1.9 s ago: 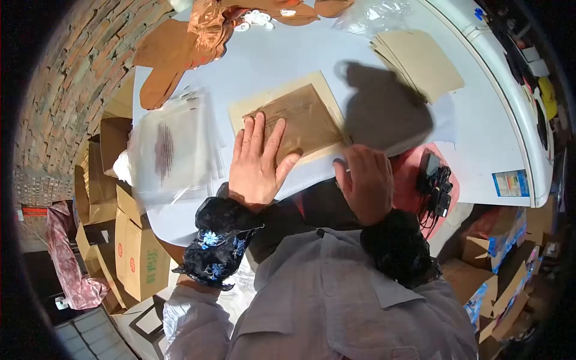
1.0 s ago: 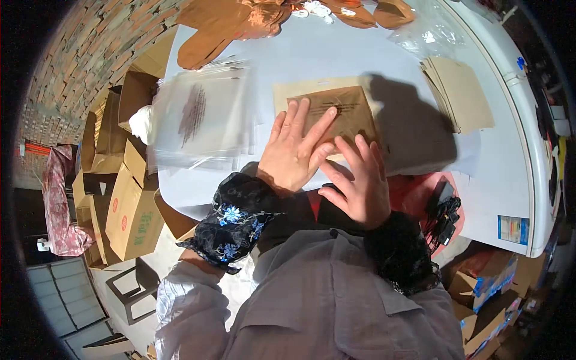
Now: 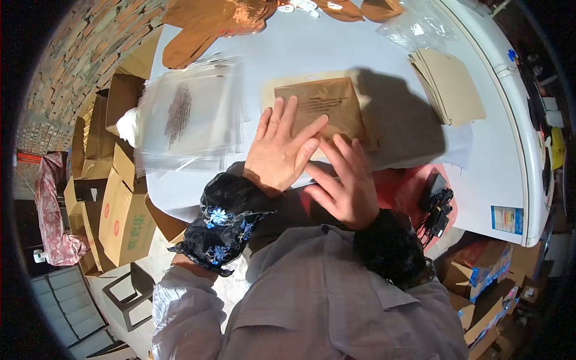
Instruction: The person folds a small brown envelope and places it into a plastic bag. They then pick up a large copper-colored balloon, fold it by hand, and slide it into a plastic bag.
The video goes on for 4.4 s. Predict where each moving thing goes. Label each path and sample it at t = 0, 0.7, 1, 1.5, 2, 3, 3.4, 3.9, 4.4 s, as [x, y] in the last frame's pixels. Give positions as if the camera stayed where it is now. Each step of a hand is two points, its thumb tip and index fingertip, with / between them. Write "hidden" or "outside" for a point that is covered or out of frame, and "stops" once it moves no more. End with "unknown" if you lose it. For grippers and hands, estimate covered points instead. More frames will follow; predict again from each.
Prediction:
left hand: [313, 143]/[321, 115] [310, 168]/[309, 126] [306, 182]/[304, 144] [305, 182]/[303, 145] [307, 182]/[304, 144] [347, 171]/[351, 151] [361, 171]/[366, 156] [362, 170]/[367, 161] [352, 180]/[363, 167]
right hand: [312, 194]/[313, 167] [344, 177]/[333, 139] [344, 177]/[334, 142] [339, 121]/[321, 96] [338, 122]/[326, 94] [337, 123]/[326, 97] stops

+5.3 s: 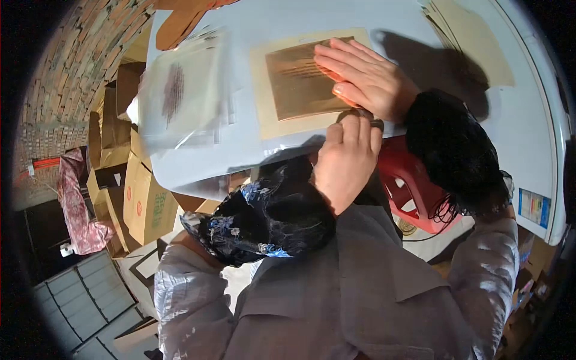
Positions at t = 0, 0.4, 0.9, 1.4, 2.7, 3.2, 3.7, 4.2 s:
left hand: [361, 144]/[358, 139] [358, 151]/[357, 139] [291, 191]/[289, 192] [228, 215]/[220, 206] [284, 144]/[285, 112] [283, 131]/[273, 127] [277, 123]/[266, 118] [271, 120]/[266, 111]
right hand: [343, 85]/[324, 58] [342, 83]/[323, 57] [342, 85]/[320, 59] [342, 83]/[318, 59] [341, 85]/[317, 59] [342, 84]/[320, 60] [343, 81]/[331, 68] [325, 113]/[320, 70]

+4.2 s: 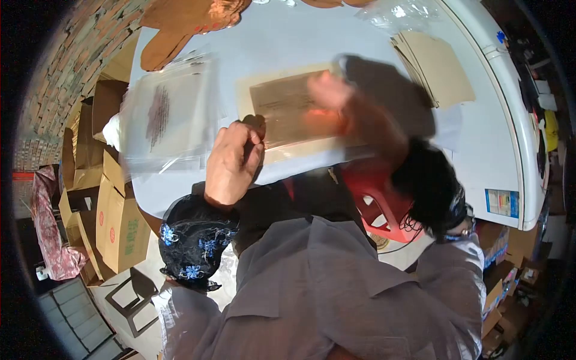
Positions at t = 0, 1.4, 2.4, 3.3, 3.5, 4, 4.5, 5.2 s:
clear packet with folded copper balloon and card: [293, 111] [299, 110] [311, 143] [141, 215] [149, 214] [171, 200] stops
left hand: [257, 147]/[253, 139] [269, 189]/[264, 155] [264, 215]/[272, 187] [146, 242]/[142, 239] [150, 233]/[148, 234] [194, 241]/[198, 239] [217, 244]/[228, 237] [224, 136]/[212, 106]
right hand: [309, 141]/[302, 102] [341, 164]/[337, 136] [356, 169]/[353, 134] [182, 176]/[201, 165] [200, 165]/[214, 160] [198, 174]/[216, 167] [220, 206]/[218, 203] [297, 121]/[289, 112]

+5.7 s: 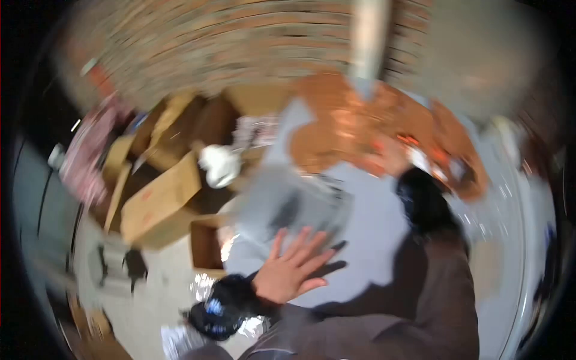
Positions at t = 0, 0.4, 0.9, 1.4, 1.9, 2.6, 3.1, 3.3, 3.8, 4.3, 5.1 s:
copper letter A foil balloon: [383, 130] [370, 133] [365, 138] [367, 194] [370, 246] [396, 256] [386, 246] [370, 249] stops
left hand: [325, 285]/[331, 251] [344, 196]/[342, 178] [346, 177]/[358, 178] [311, 211]/[321, 207] [302, 254]/[310, 254] [336, 242]/[337, 213] [318, 154]/[314, 129] [320, 155]/[316, 147] [311, 130]/[307, 129] [313, 134]/[314, 138] [321, 149]/[322, 146]
right hand: [370, 157]/[376, 144] [388, 137]/[389, 134] [382, 135]/[374, 129] [414, 225]/[427, 203] [441, 270]/[443, 263] [435, 307]/[449, 288] [413, 238]/[413, 213] [392, 214]/[390, 193] [367, 151]/[363, 152] [334, 155]/[336, 145] [377, 141]/[372, 142]

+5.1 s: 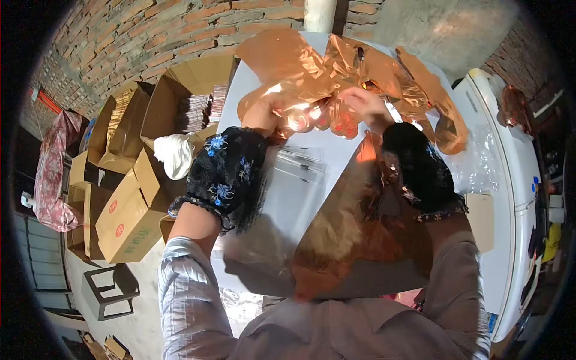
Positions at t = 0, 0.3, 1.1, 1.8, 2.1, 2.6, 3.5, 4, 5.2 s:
copper foil balloon with rounded lobes: [290, 85] [303, 79] [320, 74] [360, 16] [272, 26] outside [406, 286] [407, 297] [380, 288]
left hand: [280, 115]/[281, 111] [269, 108]/[272, 106] [267, 105]/[269, 97] [273, 98]/[271, 89] [208, 15]/[217, 15] outside [376, 310]/[398, 294] [372, 319]/[398, 300] [355, 301]/[347, 266]
right hand: [346, 98]/[339, 99] [339, 104]/[333, 104] [296, 94]/[297, 101] [294, 114]/[297, 102] [288, 120]/[293, 104] [295, 121]/[281, 113] [448, 246]/[427, 237] [422, 262]/[414, 254] [408, 291]/[414, 258]

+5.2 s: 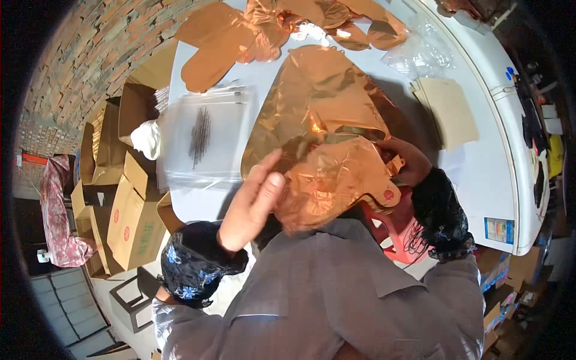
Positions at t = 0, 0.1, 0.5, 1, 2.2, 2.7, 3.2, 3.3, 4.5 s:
copper letter A foil balloon: [317, 112] [317, 112] [317, 112] [317, 112] [317, 112] [317, 112] [317, 112] [317, 112] [333, 105]
copper foil balloon with rounded lobes: [335, 180] [329, 182] [318, 178] [314, 175] [308, 169] [305, 166] [305, 165] [302, 164] [308, 160]
left hand: [278, 175]/[277, 153] [262, 172]/[273, 166] [258, 182]/[271, 176] [267, 193]/[265, 175] [258, 186]/[243, 152] [254, 182]/[246, 152] [251, 180]/[245, 149] [250, 178]/[242, 148] [256, 182]/[249, 153]
right hand: [377, 184]/[372, 147] [377, 186]/[370, 148] [361, 169]/[354, 147] [361, 179]/[355, 142] [365, 133]/[362, 141] [368, 154]/[369, 163] [364, 156]/[366, 163] [361, 155]/[362, 159] [409, 146]/[400, 146]

